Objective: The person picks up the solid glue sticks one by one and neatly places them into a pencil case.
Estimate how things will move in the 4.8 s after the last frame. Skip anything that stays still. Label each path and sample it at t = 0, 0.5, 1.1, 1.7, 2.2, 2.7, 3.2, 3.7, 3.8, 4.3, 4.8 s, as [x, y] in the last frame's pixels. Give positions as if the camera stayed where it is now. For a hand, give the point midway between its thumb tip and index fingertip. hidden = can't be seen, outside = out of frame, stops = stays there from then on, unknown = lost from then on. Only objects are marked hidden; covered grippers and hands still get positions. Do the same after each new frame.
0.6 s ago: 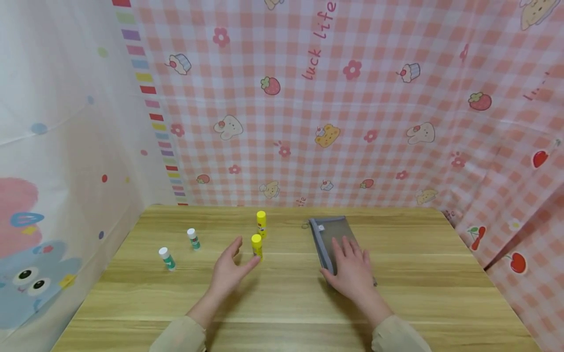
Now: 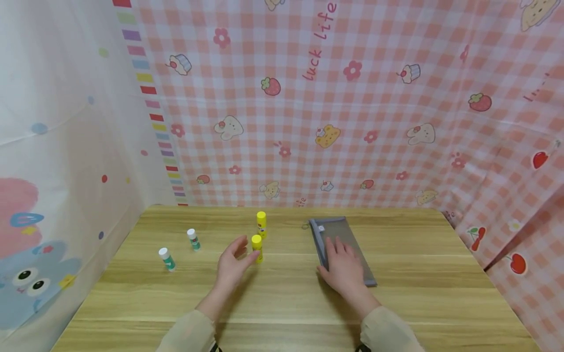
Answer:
yellow glue stick: [257, 247] [257, 247] [257, 247] [259, 248] [264, 251] [272, 252] [281, 251] [301, 254] [305, 255] [313, 256] [318, 258]
left hand: [252, 241] [255, 240] [258, 241] [260, 243] [265, 244] [271, 243] [278, 241] [297, 244] [300, 244] [309, 245] [313, 248]
right hand: [320, 249] [320, 249] [326, 252] stops

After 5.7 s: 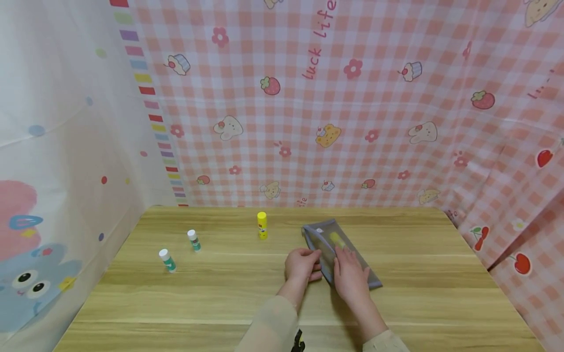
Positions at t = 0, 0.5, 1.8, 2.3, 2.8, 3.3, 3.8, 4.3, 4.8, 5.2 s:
left hand: [316, 249] [316, 248] [290, 236] [281, 232] [271, 230] [262, 226] [256, 222] [256, 219] [260, 218] [263, 217]

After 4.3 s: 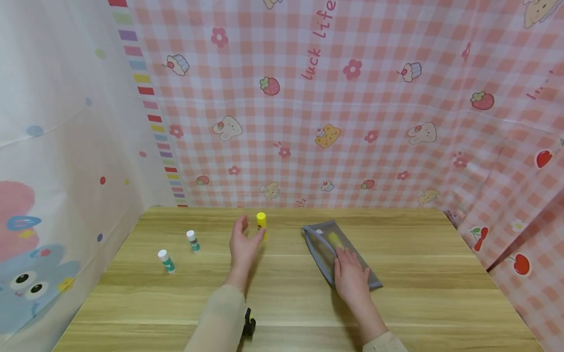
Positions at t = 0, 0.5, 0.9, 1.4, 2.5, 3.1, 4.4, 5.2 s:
yellow glue stick: [262, 226] [262, 226] [262, 224] [262, 224] [271, 234] [284, 237] [310, 253] [318, 259]
left hand: [255, 220] [260, 218] [262, 217] [262, 217] [272, 224] [282, 225] [304, 239] [311, 244]

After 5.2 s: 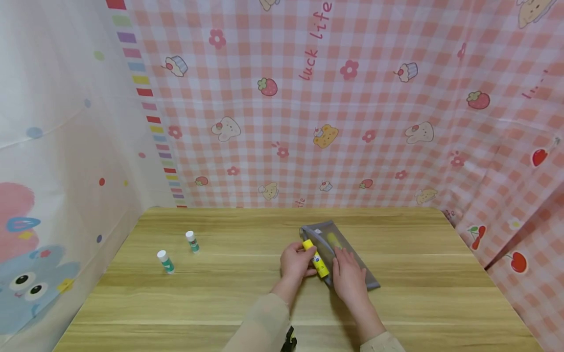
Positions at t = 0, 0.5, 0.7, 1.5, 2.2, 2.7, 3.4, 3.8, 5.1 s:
yellow glue stick: [316, 258] [317, 259] [331, 248] stops
left hand: [309, 244] [311, 245] [311, 246] [310, 246] [304, 247] [291, 248] [266, 248] [254, 246] [191, 246]

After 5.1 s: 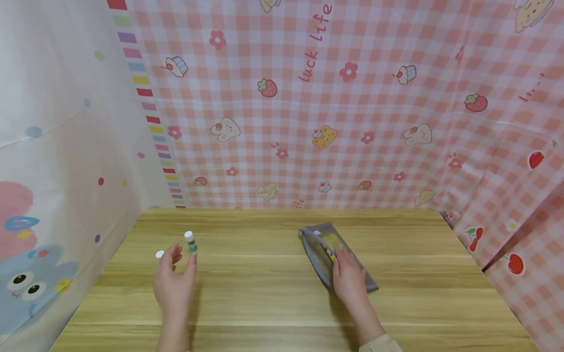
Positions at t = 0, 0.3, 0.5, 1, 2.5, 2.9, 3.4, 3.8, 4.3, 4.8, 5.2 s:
green and white glue stick: [161, 258] [161, 258] [161, 258] [161, 258] [164, 261] [165, 262] [167, 261] [175, 258] [191, 260] [208, 259] [225, 259]
left hand: [190, 247] [176, 248] [172, 248] [161, 249] [168, 253] [167, 254] [168, 252] [176, 249] [192, 250] [209, 248] [227, 248]

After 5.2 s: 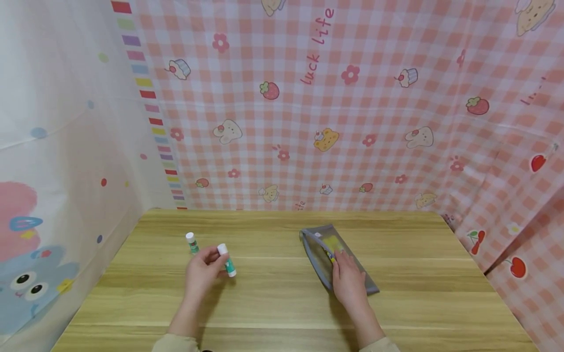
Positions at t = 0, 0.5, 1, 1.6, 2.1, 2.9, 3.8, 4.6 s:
green and white glue stick: [227, 260] [255, 263] [278, 267] [301, 269] [311, 267] [316, 260] [327, 258] [327, 258]
left hand: [228, 249] [254, 252] [276, 254] [298, 255] [306, 255] [312, 248] [311, 250] [307, 250]

